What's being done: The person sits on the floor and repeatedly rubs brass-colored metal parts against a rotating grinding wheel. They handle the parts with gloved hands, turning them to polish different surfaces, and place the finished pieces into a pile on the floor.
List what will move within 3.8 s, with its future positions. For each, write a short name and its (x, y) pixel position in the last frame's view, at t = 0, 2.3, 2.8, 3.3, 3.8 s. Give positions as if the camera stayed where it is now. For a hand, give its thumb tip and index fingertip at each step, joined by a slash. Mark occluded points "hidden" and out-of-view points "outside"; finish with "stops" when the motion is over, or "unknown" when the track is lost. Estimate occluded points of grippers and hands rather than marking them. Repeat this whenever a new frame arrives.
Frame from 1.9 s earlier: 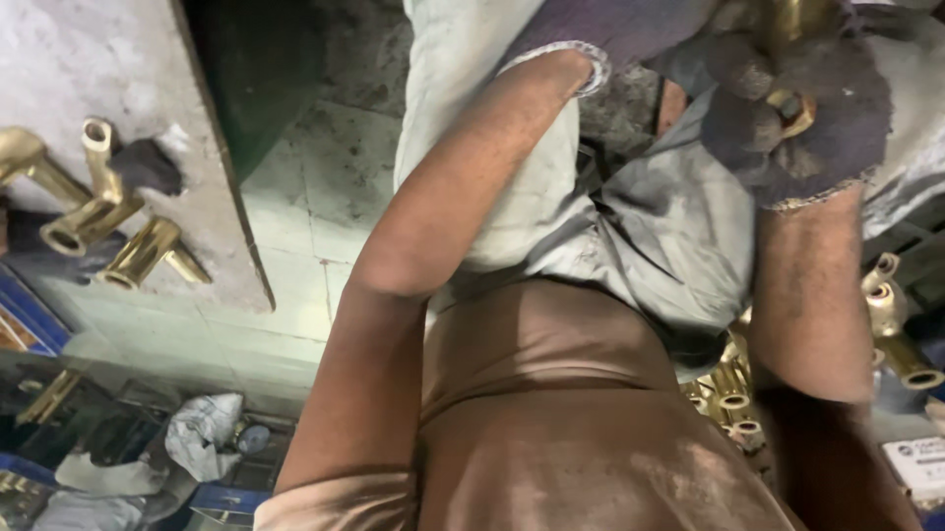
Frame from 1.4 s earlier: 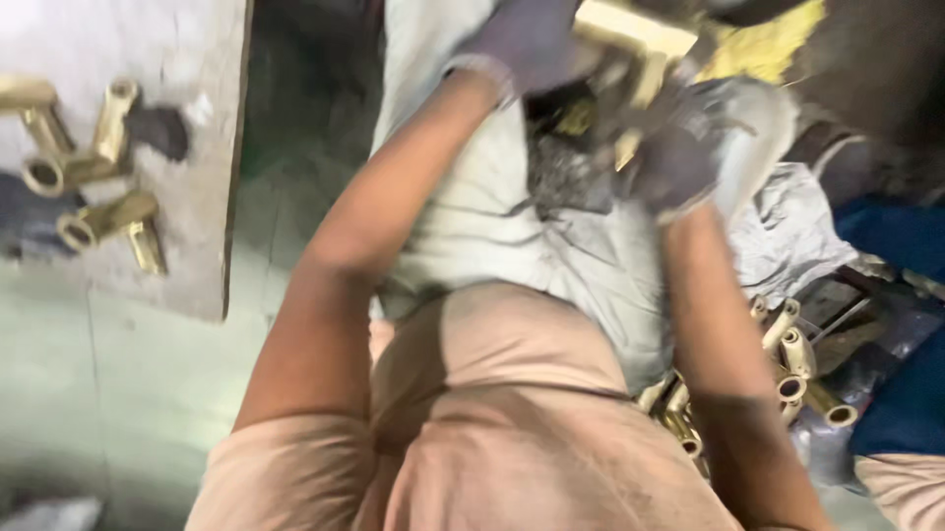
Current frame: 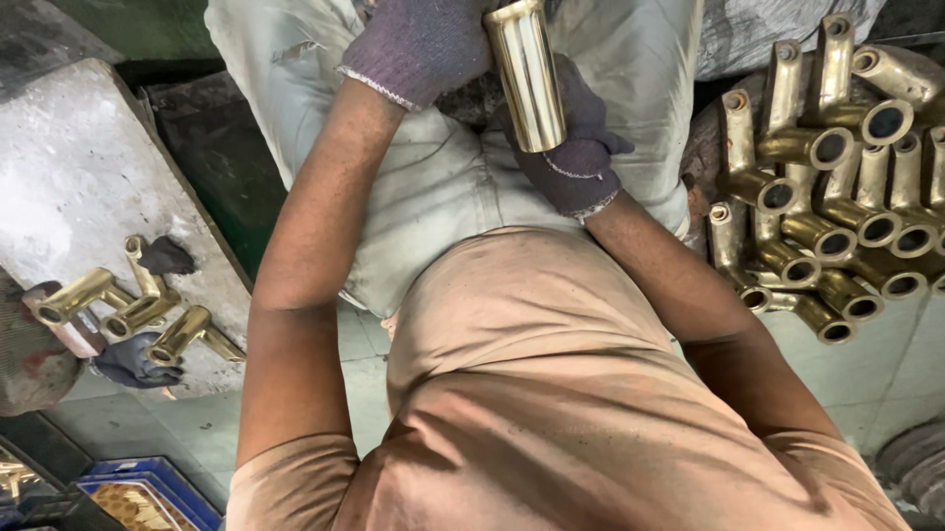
brass faucet body: (524, 71) (535, 18) (585, 32) outside (460, 130)
left hand: (495, 30)/(503, 13) outside unknown
right hand: (506, 109)/(530, 68) (480, 5)/(481, 4) (512, 1)/outside (484, 7)/outside (440, 137)/(399, 111)

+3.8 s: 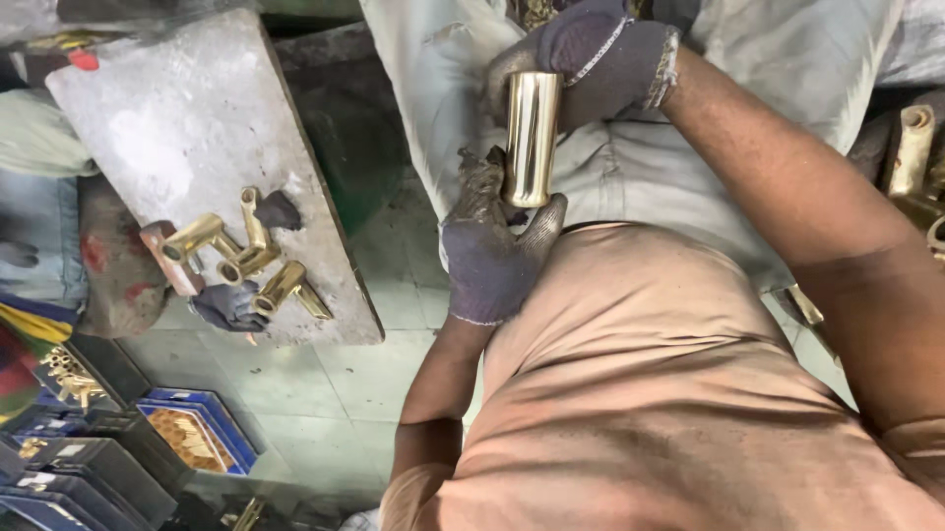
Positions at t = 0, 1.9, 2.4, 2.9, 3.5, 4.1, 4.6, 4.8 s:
brass faucet body: (532, 136) (174, 181) stops
right hand: (534, 143)/(499, 113) (446, 148)/(435, 118) (429, 147)/(418, 119) (439, 5)/(405, 26) outside outside (652, 12)/outside (639, 22)/outside

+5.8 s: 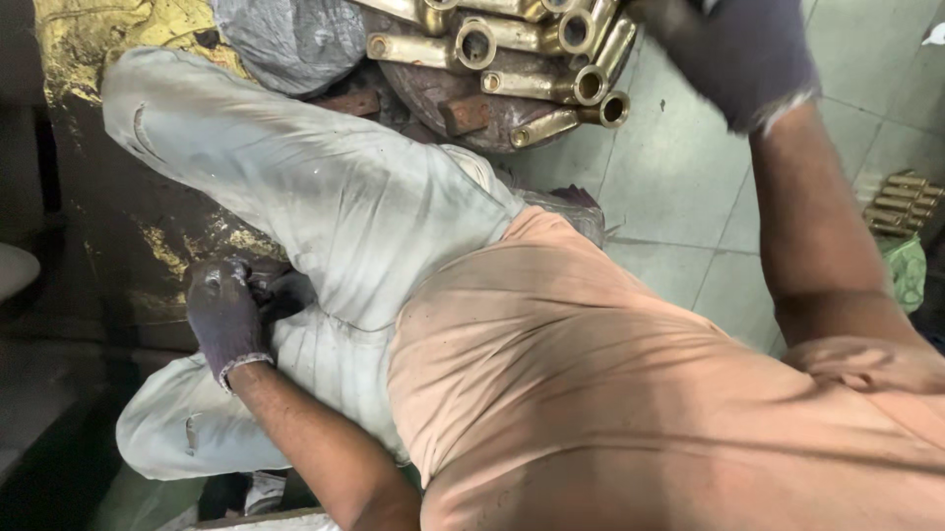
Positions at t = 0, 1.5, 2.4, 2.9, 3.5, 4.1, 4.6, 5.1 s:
brass faucet body: hidden (141, 307) (110, 284) (177, 306) (156, 373) (202, 294) (320, 284) (229, 356)
left hand: (229, 263)/(233, 264) (154, 345)/(114, 312) (48, 285)/(79, 283) (86, 328)/(102, 329) (131, 389)/(82, 366) (148, 344)/(132, 328) (227, 295)/(213, 281) (192, 331)/(156, 317)
right hand: (656, 27)/(675, 24) (177, 282)/(159, 255) (74, 255)/(120, 258) (173, 274)/(149, 278) (168, 414)/(125, 419) (242, 279)/(233, 292) (310, 371)/(279, 357) (265, 391)/(204, 359)

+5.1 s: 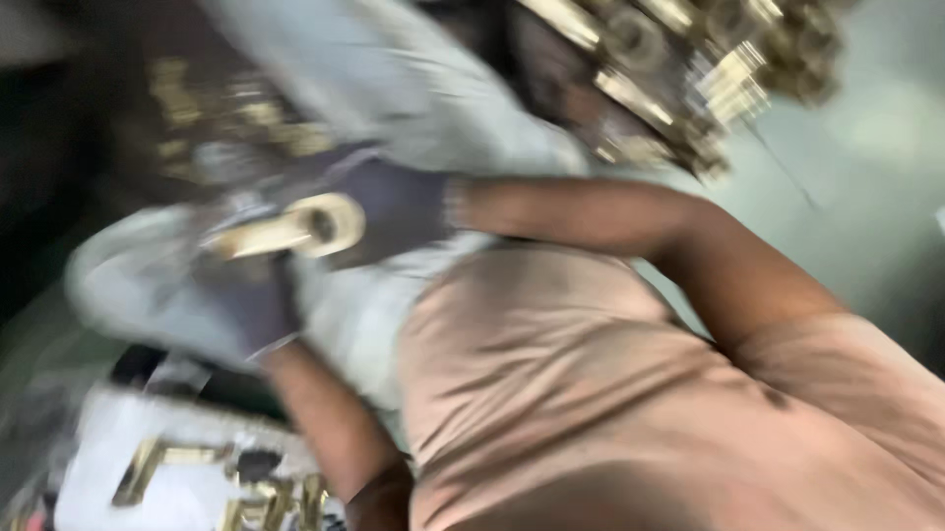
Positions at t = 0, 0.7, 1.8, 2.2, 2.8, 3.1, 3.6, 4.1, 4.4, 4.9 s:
brass faucet body: (295, 230) (194, 210) (212, 272) (125, 218) (127, 229) (132, 223) (124, 226) (140, 233) (133, 223) (139, 209)
left hand: (253, 211)/(219, 192) (148, 224)/(169, 213) (182, 343)/(157, 334) (121, 282)/(98, 275) (106, 293)/(90, 289) (124, 275)/(114, 273) (114, 279)/(104, 273) (126, 279)/(106, 275) (127, 275)/(115, 277) (121, 272)/(97, 274)
right hand: (339, 251)/(301, 195) (201, 260)/(180, 218) (247, 281)/(216, 261) (164, 220)/(130, 200) (157, 224)/(144, 207) (165, 231)/(125, 202) (153, 232)/(135, 191) (151, 240)/(130, 202) (167, 253)/(164, 233) (165, 226)/(146, 194)

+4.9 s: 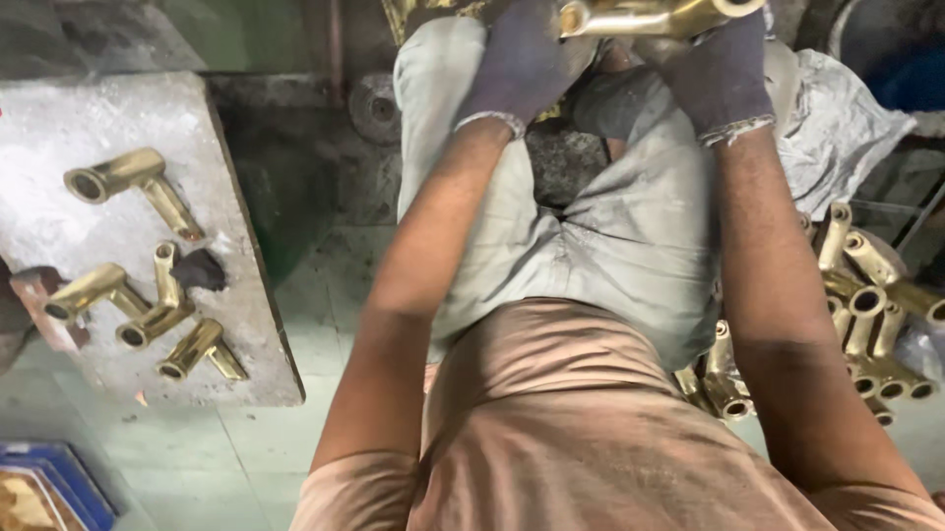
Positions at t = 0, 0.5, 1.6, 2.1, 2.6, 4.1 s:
brass faucet body: (661, 18) (656, 44) (629, 25) hidden hidden (625, 205)
left hand: (588, 32)/(569, 9) (599, 79)/(579, 68) (524, 37)/(514, 7) unknown
right hand: (636, 46)/(669, 13) (630, 83)/(677, 62) (596, 61)/(622, 26) (615, 19)/(649, 5) unknown

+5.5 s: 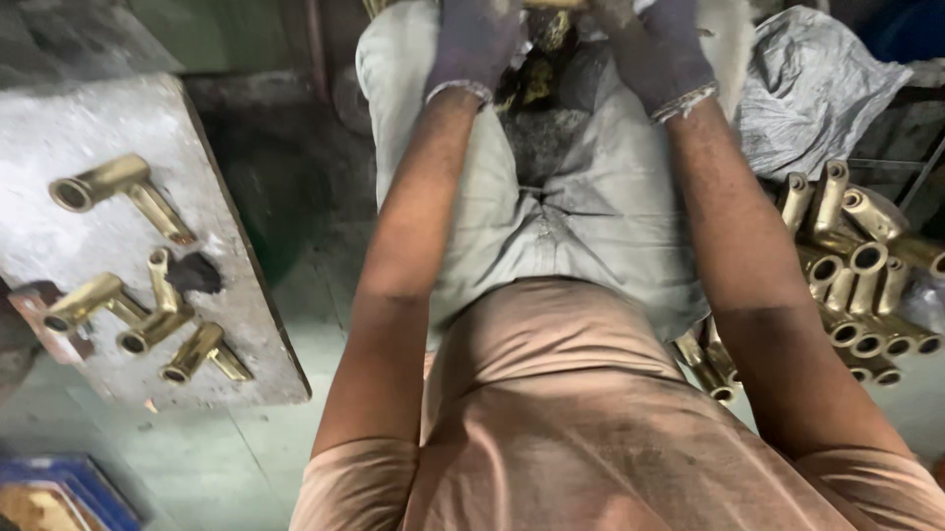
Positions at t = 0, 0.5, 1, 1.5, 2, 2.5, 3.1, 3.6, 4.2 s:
brass faucet body: (555, 6) (592, 23) (571, 64) (616, 150) (583, 71) (593, 31) (623, 12) (641, 33) (577, 161)
right hand: (602, 3)/(595, 16) (627, 47)/(636, 19) (642, 87)/(625, 49) (591, 183)/(595, 118) (607, 92)/(613, 73) (632, 39)/(649, 17) (686, 60)/(676, 49) (674, 21)/(686, 11) (593, 184)/(609, 132)

